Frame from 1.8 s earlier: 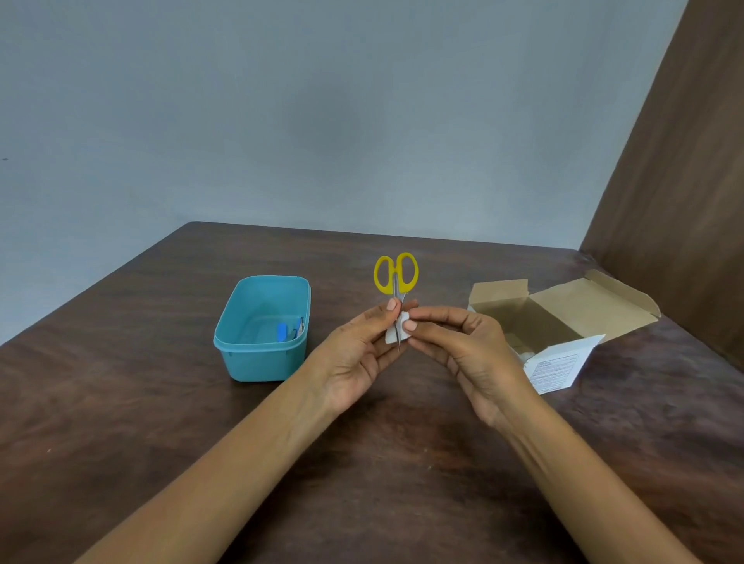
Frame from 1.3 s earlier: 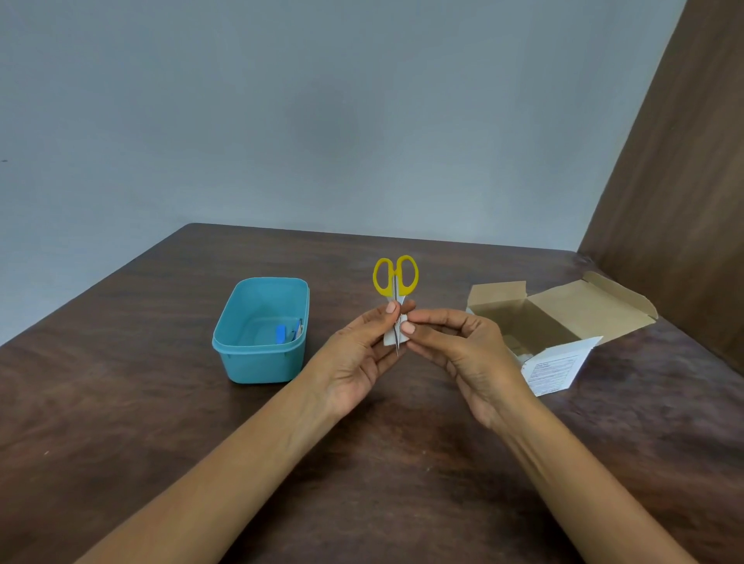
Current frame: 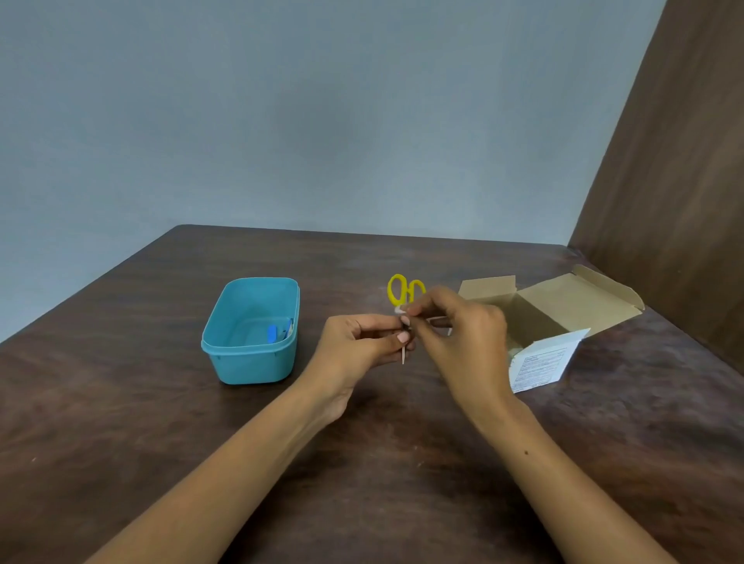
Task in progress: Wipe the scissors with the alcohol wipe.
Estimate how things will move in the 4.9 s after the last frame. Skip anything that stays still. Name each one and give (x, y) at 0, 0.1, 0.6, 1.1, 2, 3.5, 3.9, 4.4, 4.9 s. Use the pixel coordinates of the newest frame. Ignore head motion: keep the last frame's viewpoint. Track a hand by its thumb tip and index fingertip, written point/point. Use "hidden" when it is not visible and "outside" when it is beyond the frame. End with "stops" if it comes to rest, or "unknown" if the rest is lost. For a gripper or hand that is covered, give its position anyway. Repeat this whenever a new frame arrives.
yellow-handled scissors: (405, 305) (399, 309) (400, 304) (404, 322) (399, 308) (403, 324) (394, 326) (394, 310) (396, 303)
white alcohol wipe: (401, 312) (395, 317) (397, 316) (444, 278) (392, 321) (429, 293) (401, 313) (425, 299) (428, 294)
left hand: (405, 340)/(410, 324) (401, 344)/(406, 328) (396, 333)/(406, 319) (396, 344)/(400, 337) (391, 331)/(395, 326) (387, 332)/(397, 332) (375, 349)/(382, 340) (364, 321)/(373, 317) (361, 318)/(378, 301)
right hand: (406, 314)/(408, 313) (404, 324)/(401, 321) (410, 321)/(406, 319) (454, 285)/(449, 279) (404, 323)/(397, 322) (439, 293)/(435, 290) (411, 315)/(407, 312) (431, 297)/(431, 298) (438, 293)/(432, 284)

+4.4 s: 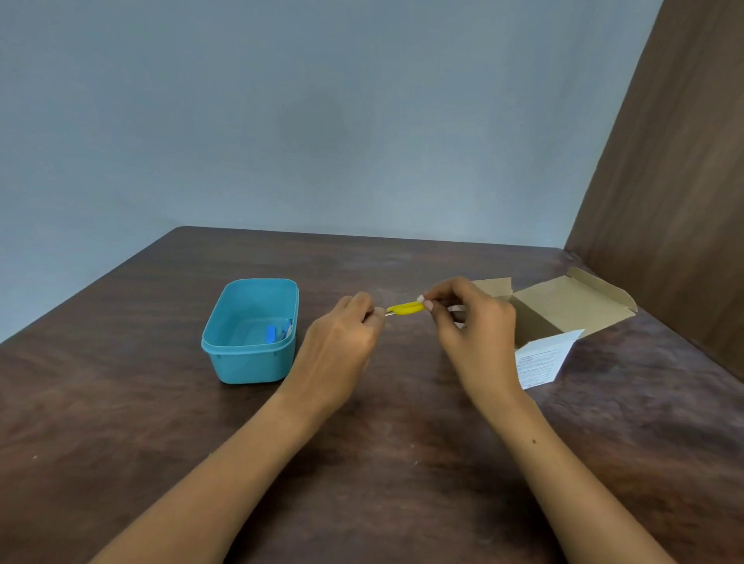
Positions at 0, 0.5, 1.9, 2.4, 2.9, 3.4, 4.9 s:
yellow-handled scissors: (392, 310) (394, 304) (406, 294) (407, 302) (405, 309) (410, 317) (396, 289)
white alcohol wipe: (422, 300) (425, 295) (424, 291) (434, 284) (440, 280) (441, 294) (404, 292)
left hand: (362, 321)/(371, 317) (359, 318)/(376, 302) (397, 319)/(401, 307) (397, 327)/(403, 317) (395, 329)/(401, 320) (394, 337)/(404, 330) (393, 310)/(403, 304)
right hand: (428, 298)/(428, 299) (435, 294)/(429, 286) (421, 299)/(429, 283) (434, 287)/(445, 276) (457, 280)/(444, 270) (443, 293)/(436, 286) (411, 295)/(409, 286)

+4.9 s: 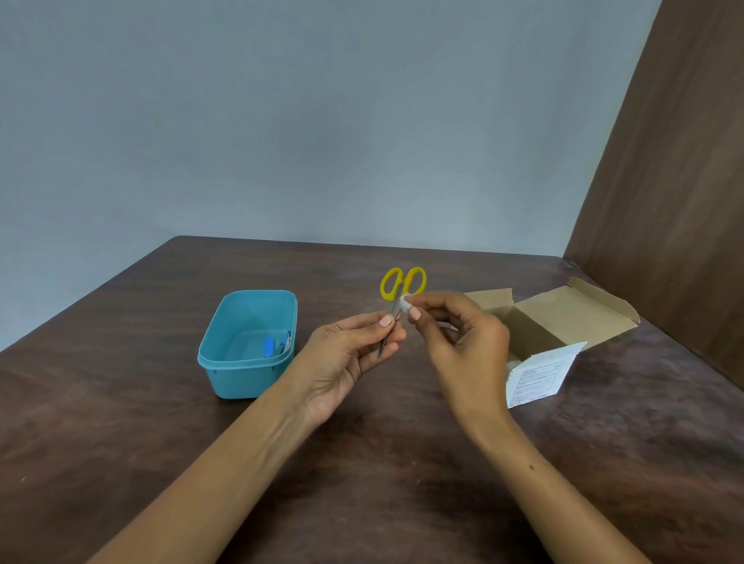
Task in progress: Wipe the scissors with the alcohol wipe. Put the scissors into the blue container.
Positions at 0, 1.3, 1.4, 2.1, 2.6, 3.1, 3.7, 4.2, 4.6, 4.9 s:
yellow-handled scissors: (396, 301) (408, 317) (408, 316) (403, 330) (391, 313) (388, 308) (374, 303) (272, 305) (272, 328) (256, 346)
white alcohol wipe: (405, 305) (432, 294) (444, 290) (431, 312) (416, 305) (426, 306) (426, 305) (371, 334) (373, 334) (379, 329)
left hand: (393, 323)/(403, 316) (400, 341)/(411, 336) (398, 339)/(408, 335) (388, 347)/(394, 338) (385, 333)/(391, 329) (380, 327)/(384, 322) (368, 323)/(368, 320) (264, 321)/(265, 320) (270, 324)/(260, 323) (357, 308)/(357, 302)
right hand: (412, 308)/(410, 299) (440, 298)/(467, 298) (450, 289)/(464, 286) (442, 305)/(427, 305) (431, 310)/(417, 304) (445, 307)/(431, 300) (445, 303)/(429, 297) (387, 327)/(372, 325) (388, 326)/(375, 323) (396, 321)/(383, 319)

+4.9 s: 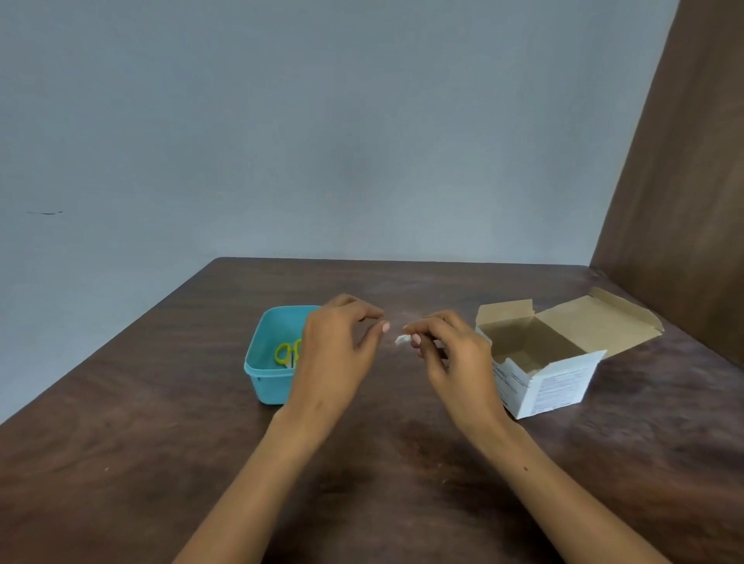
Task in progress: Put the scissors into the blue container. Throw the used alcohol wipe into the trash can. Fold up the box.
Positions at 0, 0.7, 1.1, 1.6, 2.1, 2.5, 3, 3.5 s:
white alcohol wipe: (403, 340) (633, 545) outside hidden hidden hidden hidden hidden
left hand: (383, 321)/(383, 315) (597, 519)/(602, 488) outside outside outside (651, 541)/(671, 513) (502, 425)/(505, 392) (515, 411)/(520, 398)
right hand: (420, 333)/(407, 330) (655, 550)/(651, 538) outside outside outside outside/(733, 542) (557, 417)/(589, 386) (550, 406)/(604, 367)

